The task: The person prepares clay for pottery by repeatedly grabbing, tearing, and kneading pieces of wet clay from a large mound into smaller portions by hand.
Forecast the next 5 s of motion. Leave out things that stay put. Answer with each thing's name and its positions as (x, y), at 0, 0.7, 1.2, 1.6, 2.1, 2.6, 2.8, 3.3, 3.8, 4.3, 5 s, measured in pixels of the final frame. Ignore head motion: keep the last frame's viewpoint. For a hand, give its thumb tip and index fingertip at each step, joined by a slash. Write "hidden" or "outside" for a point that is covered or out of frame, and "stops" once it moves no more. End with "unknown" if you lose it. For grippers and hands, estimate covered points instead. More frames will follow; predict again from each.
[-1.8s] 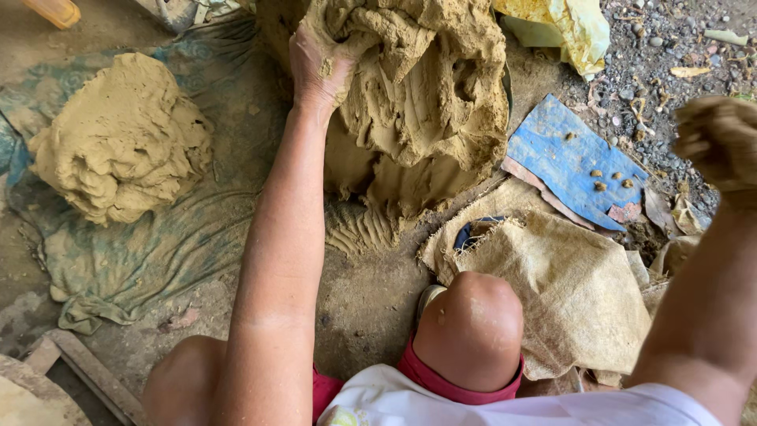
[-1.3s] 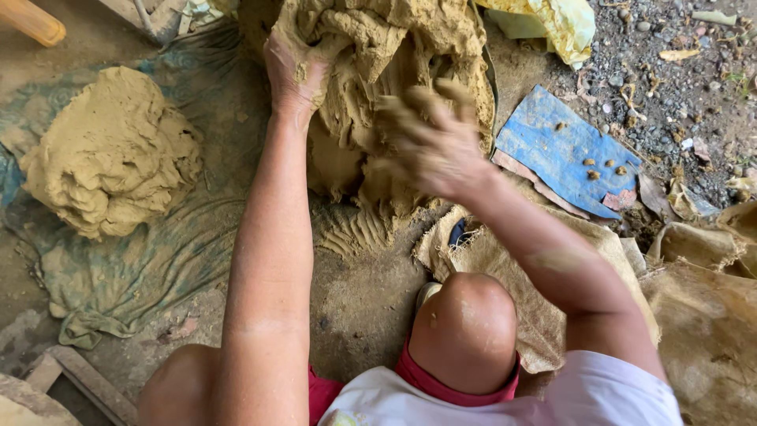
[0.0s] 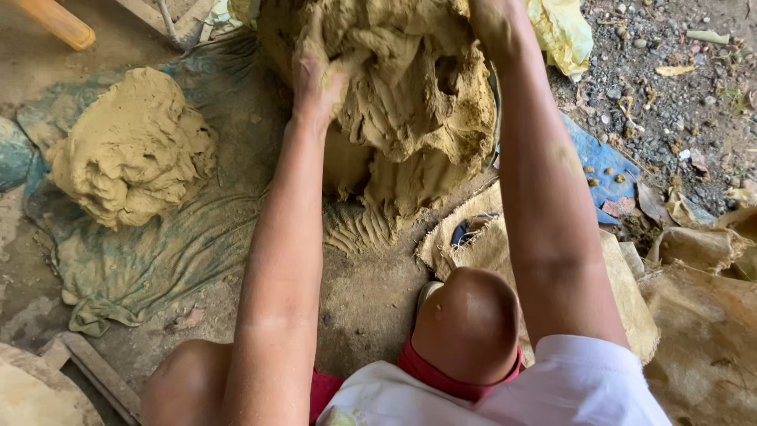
kneaded lump of wet clay: (400, 59) (388, 88) (392, 30) (388, 112) (385, 51) (385, 30) (384, 108) (381, 49) (380, 55) (375, 72) (371, 42)
left hand: (365, 58)/(321, 4) (398, 133)/(342, 55) (370, 41)/outside (387, 158)/(329, 57) (353, 72)/(332, 19) (340, 68)/outside (377, 159)/(316, 49) (330, 69)/(336, 20) (381, 113)/(316, 11) (366, 109)/(333, 36) (371, 102)/outside
right hand: outside (415, 97)/(433, 42) (445, 32)/outside (407, 171)/(438, 76) (418, 79)/(428, 3) (417, 55)/outside (404, 161)/(429, 80) (418, 68)/(422, 3) (404, 105)/(423, 13) (411, 77)/(406, 34) (404, 81)/(408, 5)

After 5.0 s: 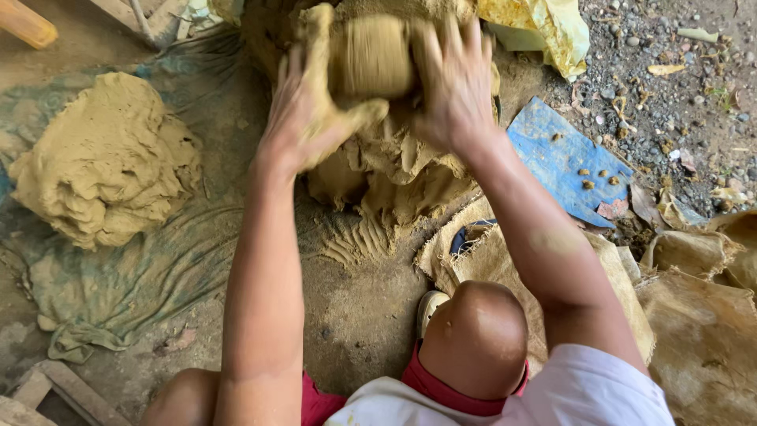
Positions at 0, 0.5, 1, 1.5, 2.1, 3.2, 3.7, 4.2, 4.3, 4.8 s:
kneaded lump of wet clay: (374, 59) (375, 106) (370, 62) (398, 79) (393, 76) (404, 86) (398, 79) (406, 70) (403, 70) (392, 84)
left hand: (372, 120)/(312, 8) (357, 132)/(338, 71) (344, 58)/(319, 8) (325, 43)/(307, 18) (334, 51)/(311, 20) (338, 46)/(314, 22) (338, 44)/(325, 38) (335, 50)/(322, 42) (335, 44)/(322, 41) (333, 55)/(309, 26)
right hand: (408, 99)/(416, 22) (378, 166)/(393, 93) (426, 47)/outside (366, 169)/(375, 118) (355, 157)/(369, 116) (636, 117)/(651, 100) (352, 183)/(365, 131) (353, 139)/(379, 69) (344, 161)/(378, 85) (446, 89)/(475, 32)

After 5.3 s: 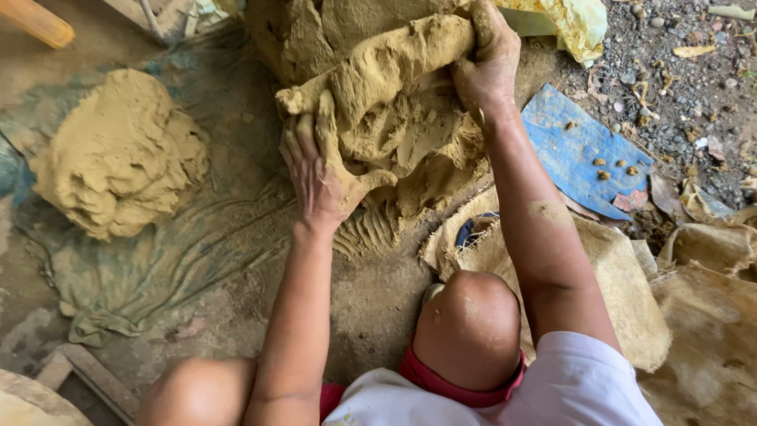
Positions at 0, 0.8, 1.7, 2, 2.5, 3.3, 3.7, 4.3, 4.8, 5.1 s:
kneaded lump of wet clay: (384, 80) (383, 64) (390, 65) (381, 65) (380, 65) (393, 72) (386, 68) (392, 76) (386, 72) (390, 71)
left hand: (389, 164)/(319, 95) (354, 128)/(288, 48) (326, 61)/(278, 30) (329, 66)/(278, 28) (334, 62)/(280, 31) (334, 63)/(284, 31) (335, 62)/(286, 29) (334, 60)/(283, 31) (333, 60)/(284, 30) (339, 57)/(284, 27)

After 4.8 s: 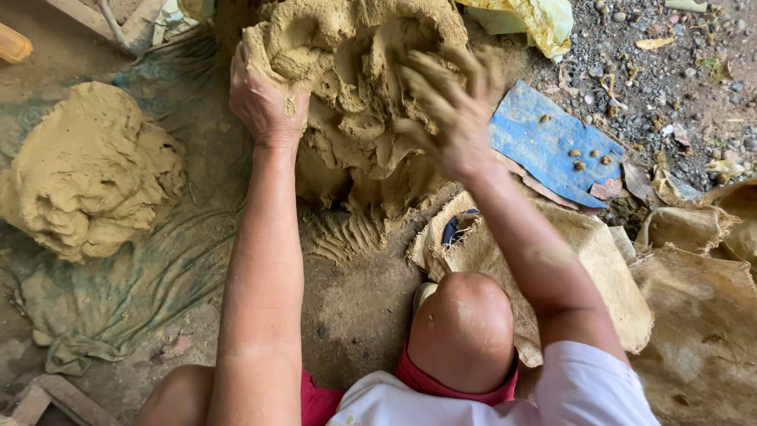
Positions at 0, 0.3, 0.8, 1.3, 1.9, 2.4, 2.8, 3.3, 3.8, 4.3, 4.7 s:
kneaded lump of wet clay: (361, 73) (364, 72) (360, 70) (360, 73) (358, 75) (368, 75) (363, 75) (364, 77) (373, 113) (235, 138) (152, 158)
left hand: (306, 64)/(253, 36) (312, 60)/(254, 33) (313, 65)/(251, 32) (310, 61)/(256, 36) (304, 63)/(247, 38) (315, 65)/(249, 35) (308, 62)/(254, 37) (325, 89)/(259, 69) (332, 166)/(284, 84) (68, 250)/(22, 128) outside
right hand: (402, 121)/(410, 76) (376, 149)/(385, 100) (384, 139)/(394, 95) (431, 120)/(399, 89) (426, 133)/(421, 124) (545, 88)/(573, 48) (424, 52)/(453, 6) (439, 75)/(455, 45) (423, 113)/(418, 50) (303, 135)/(280, 54) (49, 97)/(11, 10)

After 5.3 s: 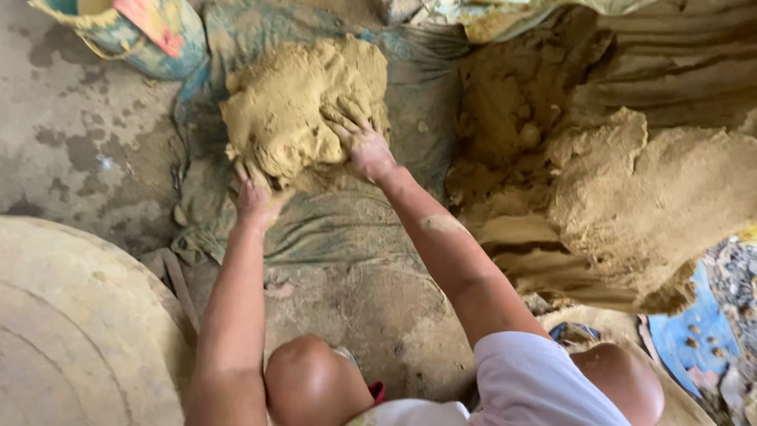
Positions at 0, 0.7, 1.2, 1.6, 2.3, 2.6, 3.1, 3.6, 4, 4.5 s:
kneaded lump of wet clay: (305, 106) (320, 115) stops
left hand: (297, 191)/(245, 153) (274, 105)/(276, 85) (282, 101)/(290, 92) (253, 92)/(253, 77) (314, 101)/(313, 92) (530, 135)/(523, 113) outside/(743, 289) (729, 289)/(734, 260) (692, 248)/(704, 234) (662, 184)/(658, 172)
right hand: (323, 171)/(325, 114) (692, 124)/outside (698, 135)/outside (705, 128)/outside (715, 128)/outside unknown

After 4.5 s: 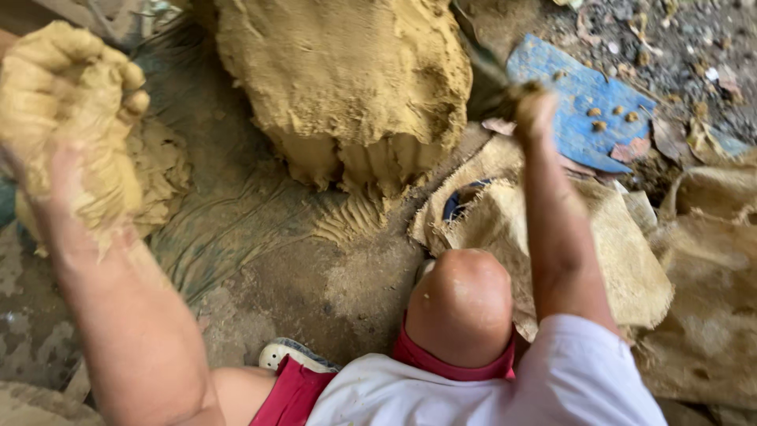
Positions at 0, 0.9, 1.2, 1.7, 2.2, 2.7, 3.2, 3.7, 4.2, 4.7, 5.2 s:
rough slab of wet clay: hidden hidden hidden (441, 185) (436, 189) (446, 210) (454, 209) (437, 202) (370, 204) (324, 59) (299, 48)
left hand: (110, 52)/(90, 46) (392, 136)/(394, 162) (417, 150)/(426, 166) (406, 155)/(414, 175) (406, 144)/(412, 164) (416, 149)/(420, 168) (423, 173)/(426, 185) (416, 202)/(415, 197) (330, 190)/(315, 169) (225, 15)/outside (179, 46)/outside
right hand: (514, 87)/(518, 82) (419, 98)/(428, 110) (427, 132)/(442, 137) (455, 143)/(465, 148) (464, 153)/(474, 145) (474, 163)/(474, 146) (461, 164)/(476, 155) (432, 185)/(469, 176) (410, 220)/(452, 166) (420, 76)/(439, 21) (317, 27)/outside

